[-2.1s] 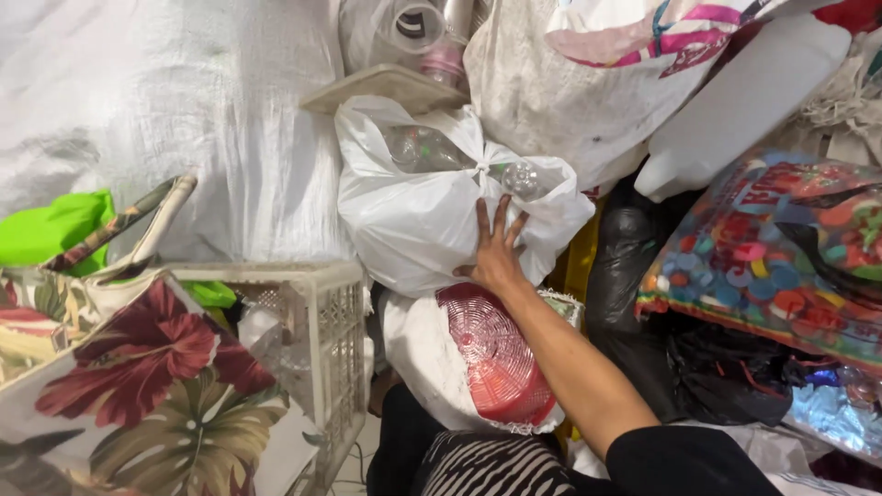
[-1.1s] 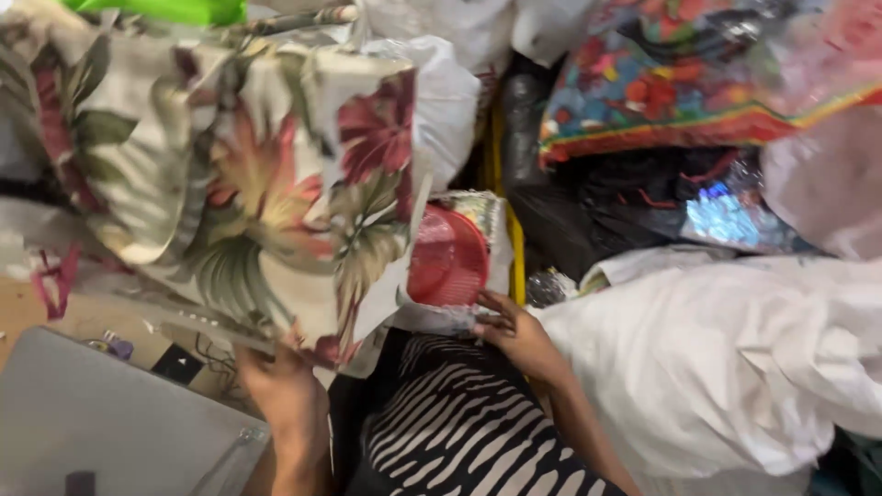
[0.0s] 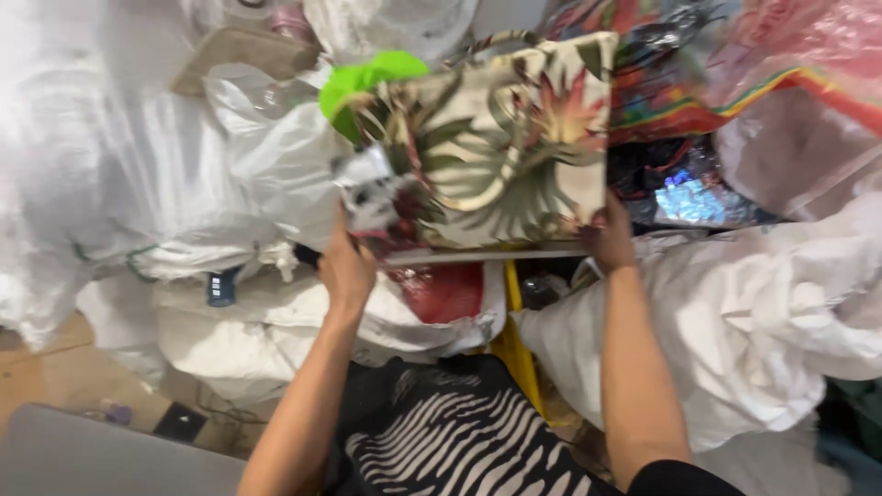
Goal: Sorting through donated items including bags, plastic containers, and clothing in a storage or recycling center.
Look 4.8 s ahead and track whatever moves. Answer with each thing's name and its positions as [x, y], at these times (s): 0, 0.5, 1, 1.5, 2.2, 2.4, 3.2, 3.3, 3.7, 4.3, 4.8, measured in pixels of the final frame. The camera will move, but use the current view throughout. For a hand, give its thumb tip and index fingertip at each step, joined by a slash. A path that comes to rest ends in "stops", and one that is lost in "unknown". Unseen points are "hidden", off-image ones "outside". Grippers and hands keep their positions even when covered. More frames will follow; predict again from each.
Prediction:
floral tote bag: [493, 149] [485, 146] [508, 143] [305, 198] [215, 370] [226, 367] [211, 350] [208, 344] [200, 349] [357, 329] [477, 312]
white plastic crate: [475, 251] [477, 206] [428, 252] stops
left hand: [364, 238]/[340, 196] [361, 219]/[341, 178] [356, 232]/[323, 210] [281, 295]/[311, 253] [166, 433]/[181, 414] [156, 449]/[169, 417] [144, 436]/[155, 401] [138, 439]/[150, 401] [133, 424]/[160, 375] [257, 401]/[237, 324] [433, 387]/[426, 354]
right hand: [584, 218]/[583, 190] [589, 210]/[596, 173] [582, 116]/[601, 104] [485, 316]/[507, 309] [323, 365]/[314, 347] [333, 342]/[325, 340] [367, 358]/[359, 344] [361, 324]/[357, 302] [346, 316]/[349, 267] [426, 357]/[443, 323] [521, 329]/[520, 302]

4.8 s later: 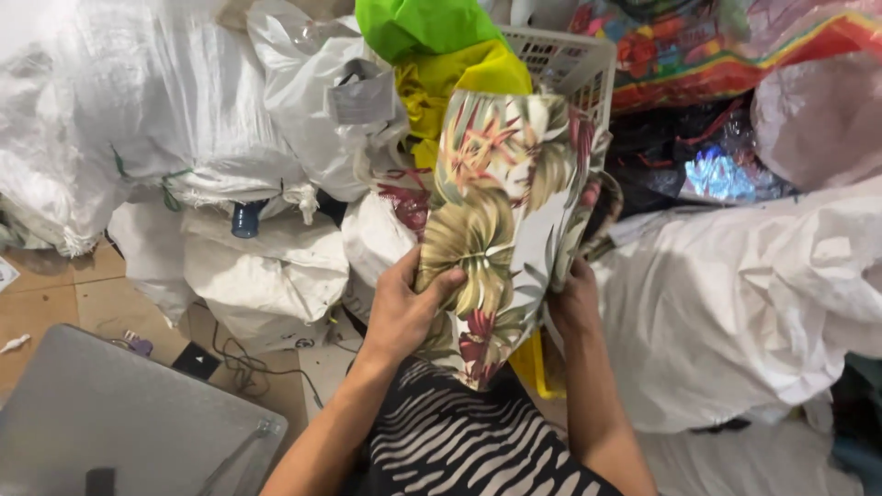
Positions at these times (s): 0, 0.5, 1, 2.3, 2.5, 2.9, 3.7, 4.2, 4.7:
floral tote bag: [507, 227] [500, 229] [464, 197] [267, 243] [251, 255] [285, 261] [313, 262] [335, 282] [335, 291]
left hand: [460, 274]/[455, 249] [449, 271]/[399, 215] [355, 242]/[375, 226] [258, 318]/[283, 293] [248, 331]/[276, 306] [249, 322]/[275, 298] [263, 308]/[282, 301] [280, 307]/[302, 299] [280, 306]/[300, 300]
right hand: [546, 260]/[548, 236] [582, 275]/[588, 252] [601, 271]/[570, 256] [369, 297]/[353, 278] [369, 328]/[358, 311] [383, 356]/[387, 322] [385, 293]/[382, 281] [364, 161]/[373, 147] [334, 141]/[334, 103]

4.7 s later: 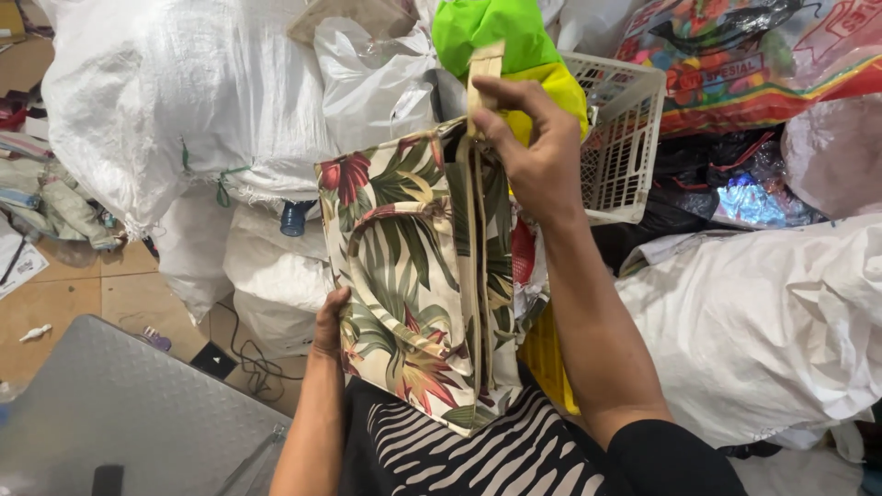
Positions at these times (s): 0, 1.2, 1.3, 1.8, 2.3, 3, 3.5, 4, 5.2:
floral tote bag: [418, 273] [414, 279] [414, 280] [416, 273] [395, 226] [401, 256] [419, 264] [486, 268] [567, 269]
black and white backpack: hidden hidden hidden hidden hidden [416, 252] [420, 238] [485, 254] [576, 251]
left hand: [344, 290]/[361, 286] [343, 290]/[366, 283] [344, 290]/[366, 283] [342, 285]/[366, 277] [321, 275]/[362, 260] [320, 286]/[302, 240] [378, 296]/[352, 257] [474, 297]/[436, 270] [574, 297]/[555, 245]
right hand: [475, 123]/[476, 91] [480, 178]/[479, 190] [490, 186]/[488, 200] [473, 174]/[451, 164] [442, 258]/[460, 168] [472, 256]/[470, 198] [440, 273]/[437, 244] [514, 278]/[507, 252] [610, 259]/[612, 246]

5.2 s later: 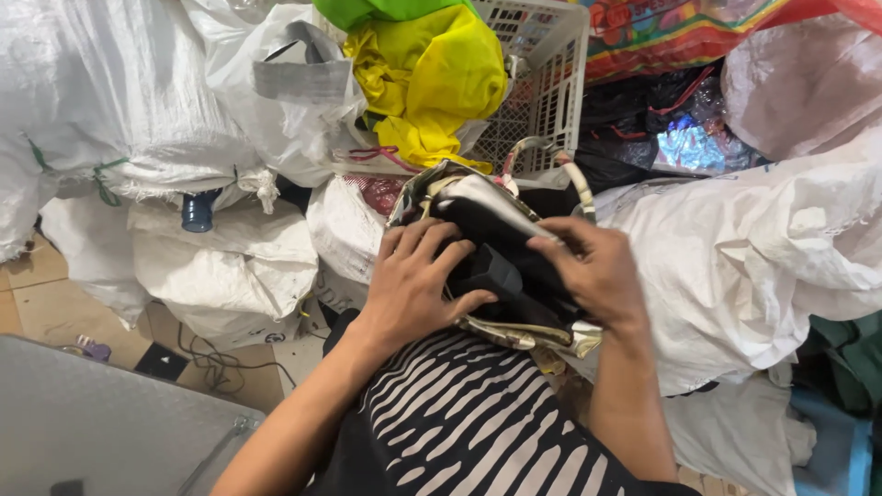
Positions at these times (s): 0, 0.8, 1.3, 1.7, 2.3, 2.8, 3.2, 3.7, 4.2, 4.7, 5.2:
floral tote bag: [489, 262] [494, 274] [538, 280] [537, 250] [567, 247] [554, 256] stops
black and white backpack: [503, 234] [600, 197] [667, 171] [769, 186] [760, 214] [680, 165] stops
dark leather clutch: hidden hidden [475, 104] [527, 74] [619, 101] [582, 101] [588, 125] [356, 252] [341, 255] [359, 258] [386, 253]
left hand: [492, 300]/[467, 244] [456, 306]/[455, 246] [484, 305]/[479, 257] [518, 288]/[532, 266] [586, 287]/[595, 265] [530, 120]/[517, 120] [546, 216]/[531, 181] [352, 261]/[364, 235] [340, 265]/[351, 240] [386, 261]/[301, 211] [355, 270]/[282, 214]

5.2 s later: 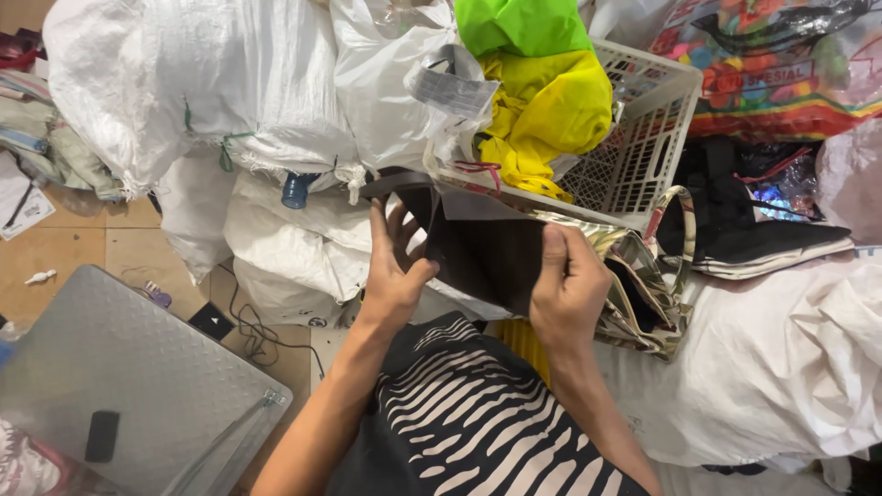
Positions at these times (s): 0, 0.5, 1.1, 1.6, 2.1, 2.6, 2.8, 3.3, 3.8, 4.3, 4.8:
floral tote bag: [627, 289] [627, 289] [627, 289] [627, 289] [627, 289] [627, 289] [627, 289] [627, 289] [619, 286] [605, 306] [607, 301]
dark leather clutch: [475, 248] [463, 236] [474, 266] [484, 245] [454, 243] [462, 261] [450, 257] [522, 234] [546, 118] stops
left hand: [432, 262]/[377, 199] [457, 262]/[390, 198] [438, 236]/[440, 221] [458, 255]/[461, 237] [442, 268]/[448, 244] [459, 280]/[471, 266] [453, 274]/[462, 256] [501, 225]/[499, 196] [625, 337]/[651, 280] [566, 367]/[557, 348] [562, 360]/[558, 329]
right hand: [548, 226]/[543, 225] [479, 275]/[480, 258] [485, 271]/[465, 262] [516, 251]/[509, 239] [524, 254]/[522, 244] [497, 267]/[496, 258] [482, 259]/[491, 252] [635, 290]/[635, 272] [659, 330]/[658, 319] [606, 364]/[662, 275] [610, 358]/[679, 268]

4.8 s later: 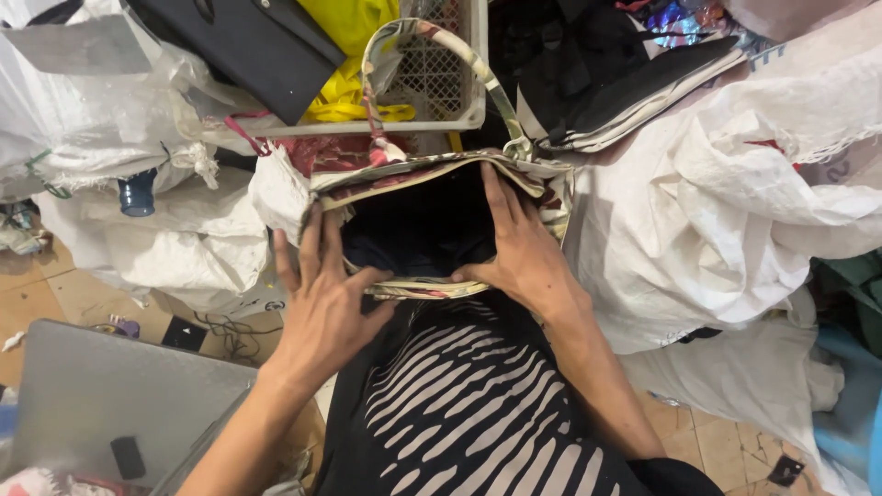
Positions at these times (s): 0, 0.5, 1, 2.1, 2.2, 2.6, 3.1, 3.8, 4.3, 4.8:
floral tote bag: [434, 225] [397, 216] [399, 175] [459, 112] [460, 115] [502, 100] [497, 100] [421, 201] [457, 175] [442, 172]
black and white backpack: [620, 85] [620, 85] [620, 85] [620, 85] [620, 85] [620, 85] [620, 85] [620, 85] [620, 85] [603, 67]
left hand: [394, 306]/[384, 275] [361, 287]/[352, 263] [312, 192]/[246, 167] [378, 208]/[374, 195] [386, 206]/[377, 190] [473, 230]/[462, 174] [437, 205]/[385, 158] [304, 206]/[342, 189] [338, 203]/[340, 204] [423, 251]/[368, 187]
right hand: [458, 283]/[493, 161] [433, 276]/[466, 153] [453, 211]/[451, 201] [546, 157]/[546, 149] [549, 154]/[549, 146] [562, 141]/[559, 134] [558, 144]/[562, 128] [474, 224]/[434, 206] [576, 70]/[585, 50] [625, 132]/[612, 85]

